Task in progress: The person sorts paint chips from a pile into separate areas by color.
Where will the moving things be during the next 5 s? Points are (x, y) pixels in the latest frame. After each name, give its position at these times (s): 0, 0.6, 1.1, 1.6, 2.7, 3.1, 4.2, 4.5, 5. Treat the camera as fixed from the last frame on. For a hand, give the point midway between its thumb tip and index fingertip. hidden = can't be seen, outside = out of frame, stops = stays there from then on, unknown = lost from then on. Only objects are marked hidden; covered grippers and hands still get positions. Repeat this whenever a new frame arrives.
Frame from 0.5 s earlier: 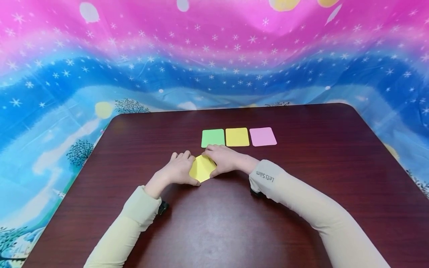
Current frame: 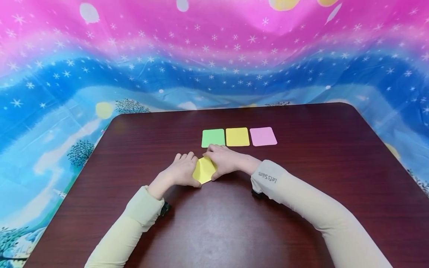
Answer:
yellow paint chip: (204, 169) (207, 166) (213, 160) (222, 152) (235, 139) stops
left hand: (200, 176) (203, 170) (211, 163) (218, 154) (231, 141) (234, 138) (232, 140) (227, 139) (218, 145)
right hand: (210, 169) (214, 166) (221, 159) (230, 151) (242, 140) (244, 138) (244, 141) (241, 141) (234, 148)

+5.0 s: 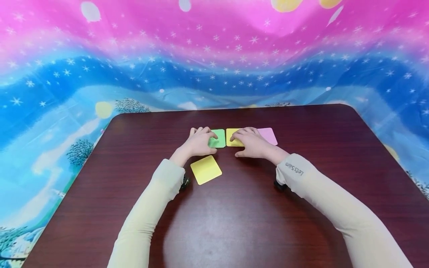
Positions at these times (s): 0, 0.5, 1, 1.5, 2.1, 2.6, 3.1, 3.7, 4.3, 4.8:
yellow paint chip: (206, 170) (206, 170) (207, 168) (209, 169) (210, 170) (212, 170) (218, 166) (228, 153) (236, 144) (238, 137)
left hand: (219, 145) (211, 157) (204, 174) (204, 175) (207, 173) (208, 173) (215, 167) (226, 154) (235, 145) (238, 138)
right hand: (235, 148) (227, 158) (217, 167) (215, 169) (216, 170) (218, 171) (223, 166) (234, 154) (242, 145) (243, 138)

